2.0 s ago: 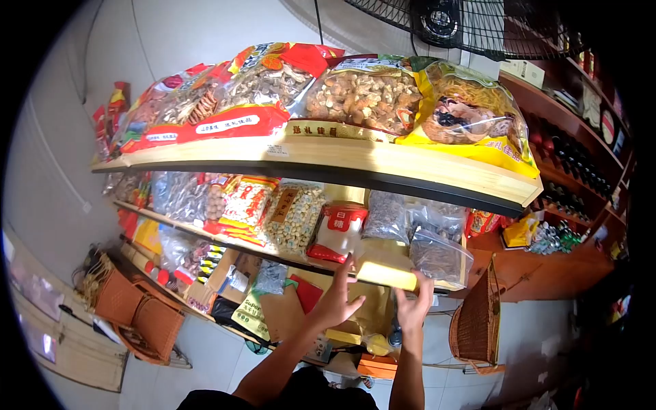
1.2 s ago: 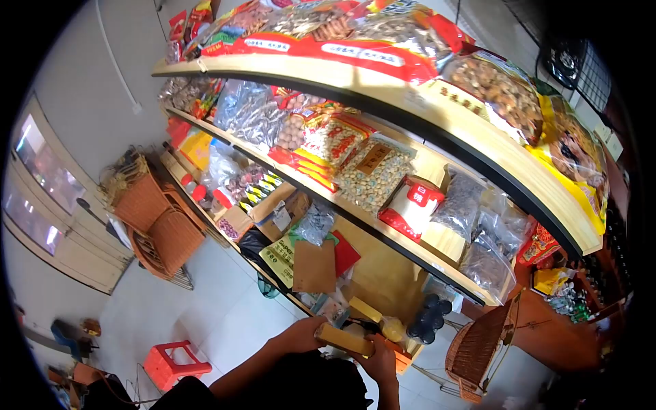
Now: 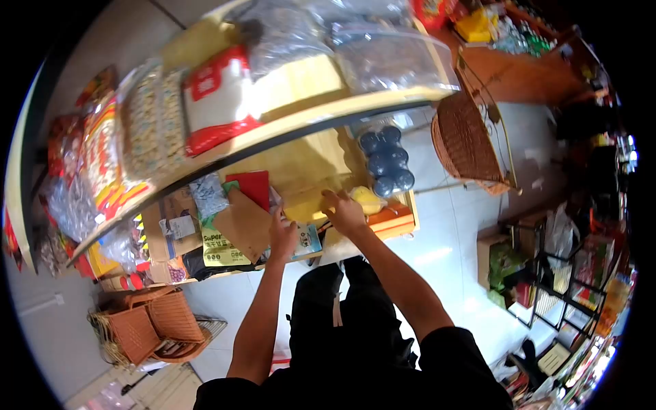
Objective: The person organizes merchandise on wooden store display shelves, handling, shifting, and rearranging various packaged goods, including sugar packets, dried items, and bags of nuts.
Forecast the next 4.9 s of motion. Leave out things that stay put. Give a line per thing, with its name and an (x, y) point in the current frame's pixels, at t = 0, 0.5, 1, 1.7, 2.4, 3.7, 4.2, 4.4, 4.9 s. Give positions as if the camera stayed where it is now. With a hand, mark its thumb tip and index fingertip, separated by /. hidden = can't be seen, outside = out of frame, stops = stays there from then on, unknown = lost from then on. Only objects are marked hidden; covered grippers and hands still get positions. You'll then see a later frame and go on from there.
left hand: (294, 220)/(284, 204) (308, 229)/(301, 212) (318, 235)/(298, 211) (308, 232)/(290, 210) (302, 222)/(290, 213) (300, 230)/(286, 207) (314, 254)/(313, 248) (312, 265)/(314, 258) (300, 252)/(302, 245)
right hand: (327, 210)/(325, 191) (336, 210)/(332, 199) (335, 223)/(332, 198) (331, 231)/(328, 200) (328, 219)/(326, 197) (324, 224)/(325, 195) (313, 237)/(313, 224) (304, 259)/(302, 254) (286, 246)/(287, 238)

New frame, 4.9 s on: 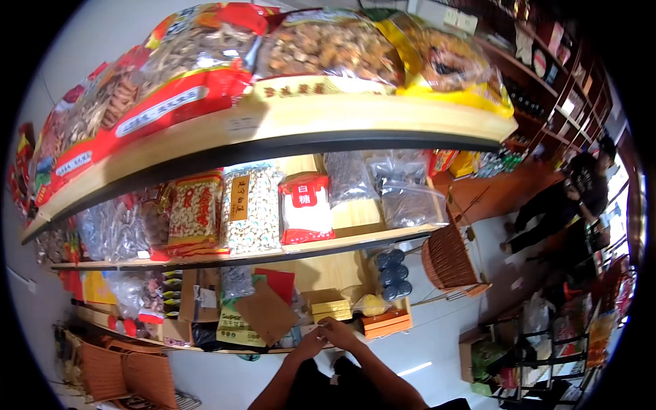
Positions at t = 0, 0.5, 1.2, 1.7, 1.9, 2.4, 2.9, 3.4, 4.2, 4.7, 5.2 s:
clear bag of dark dried goods: (350, 177) (350, 177) (350, 177) (350, 177) (349, 180) (349, 184) (354, 182) (353, 188) (325, 227) (275, 360) (280, 302)
left hand: (326, 337)/(327, 333) (283, 336)/(285, 333) (283, 317)/(287, 294) (343, 202)/(326, 169) (333, 168)/(323, 154) (337, 150)/(333, 141) (329, 142)/(330, 140) (352, 163)/(349, 151) (299, 265)/(294, 220) (247, 360)/(246, 347) (273, 317)/(268, 304)
right hand: (320, 330)/(319, 325) (289, 347)/(288, 340) (293, 307)/(286, 299) (353, 203)/(361, 179) (352, 205)/(366, 178) (358, 206)/(372, 181) (362, 206)/(380, 183) (357, 203)/(380, 187) (344, 228)/(352, 215) (312, 364)/(305, 354) (308, 307)/(316, 300)

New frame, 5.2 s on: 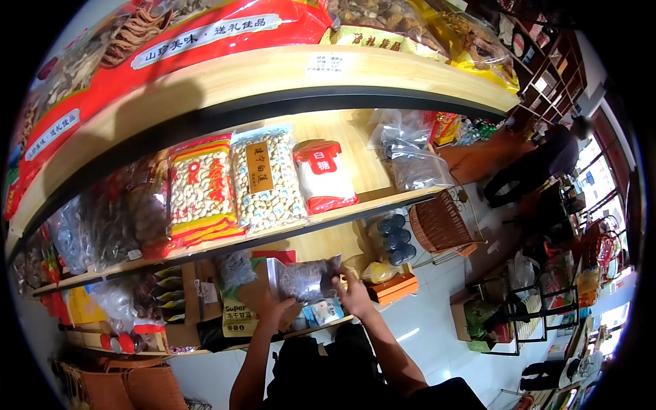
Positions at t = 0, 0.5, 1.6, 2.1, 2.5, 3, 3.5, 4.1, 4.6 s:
clear bag of dark dried goods: (305, 280) (342, 262) (351, 259) stops
red and white sugar packet: (325, 176) (325, 176) (325, 176) (325, 176) (331, 181) (343, 199) (340, 292) (298, 319) (303, 302)
left hand: (295, 299)/(283, 286) (331, 278)/(329, 262) (280, 306)/(280, 296) (342, 243)/(333, 209) (340, 237)/(323, 204) (349, 228)/(317, 196) (323, 281)/(323, 275) (284, 314)/(282, 311) (289, 288)/(289, 288)
right hand: (335, 280)/(340, 272) (336, 326)/(337, 314) (336, 270)/(328, 266) (328, 186)/(344, 180) (342, 191)/(347, 186) (359, 225)/(367, 210) (349, 310)/(353, 286) (302, 326)/(302, 314) (307, 301)/(315, 293)

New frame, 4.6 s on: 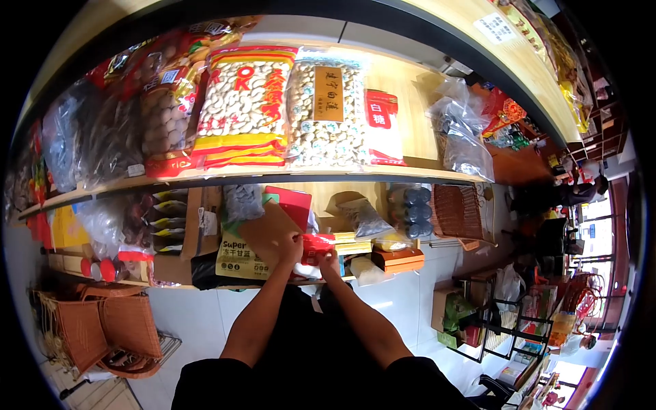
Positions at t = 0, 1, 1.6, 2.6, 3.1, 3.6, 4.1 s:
red and white sugar packet: (315, 253) (300, 257) (300, 257) (300, 257) (300, 257) (300, 257) hidden
red and white sugar packet: (383, 127) (383, 127) (383, 127) (393, 129) (396, 128) (409, 189) (308, 259)
left hand: (301, 235)/(299, 234) (293, 235)/(288, 232) (307, 223)/(304, 211) (398, 203)/(395, 166) (400, 197)/(394, 160) (390, 221)/(372, 187) (315, 279)/(305, 268)
right hand: (316, 252)/(325, 246) (366, 244)/(363, 236) (394, 235)/(397, 226) (390, 126)/(400, 123) (414, 115)/(406, 125) (433, 186)/(416, 188) (324, 276)/(333, 255)

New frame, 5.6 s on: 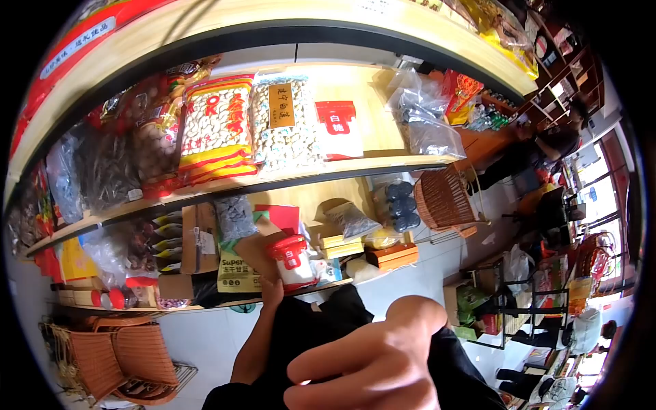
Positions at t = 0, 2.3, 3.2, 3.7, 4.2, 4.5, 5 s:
red and white sugar packet: (339, 130) (339, 130) (340, 124) (342, 123) (360, 118) (361, 122) (360, 134)
left hand: (280, 278)/(261, 272) (323, 262)/(319, 260) (346, 137)/(323, 124) (352, 141)/(328, 124) (368, 125)/(347, 106) (382, 124)/(368, 115) (385, 154)/(374, 145)
right hand: outside (596, 237)/(602, 262) (369, 135)/(366, 123) (370, 134)/(368, 126) (382, 122)/(381, 120) (390, 124)/(389, 118) (393, 130)/(384, 133)

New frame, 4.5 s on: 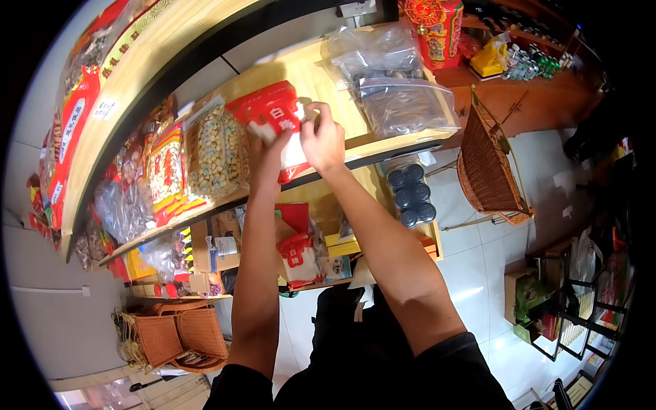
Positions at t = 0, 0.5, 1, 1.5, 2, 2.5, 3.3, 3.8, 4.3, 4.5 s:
red and white sugar packet: (275, 129) (268, 153) (297, 275) (301, 294) (278, 260) (282, 259) (288, 261) stops
left hand: (284, 129)/(277, 120) (288, 167)/(284, 156) (284, 268)/(277, 256) (297, 293)/(295, 286) (285, 271)/(277, 260) (282, 273)/(275, 260) (289, 285)/(292, 282) (292, 288)/(294, 286) stops
right hand: (309, 118)/(312, 108) (306, 128)/(303, 133) (306, 273)/(301, 261) (308, 292)/(311, 284) (295, 263)/(301, 254) (303, 253)/(311, 243) (308, 276)/(318, 277) (304, 278)/(318, 282) (314, 281)/(318, 280) (314, 281)/(316, 281)

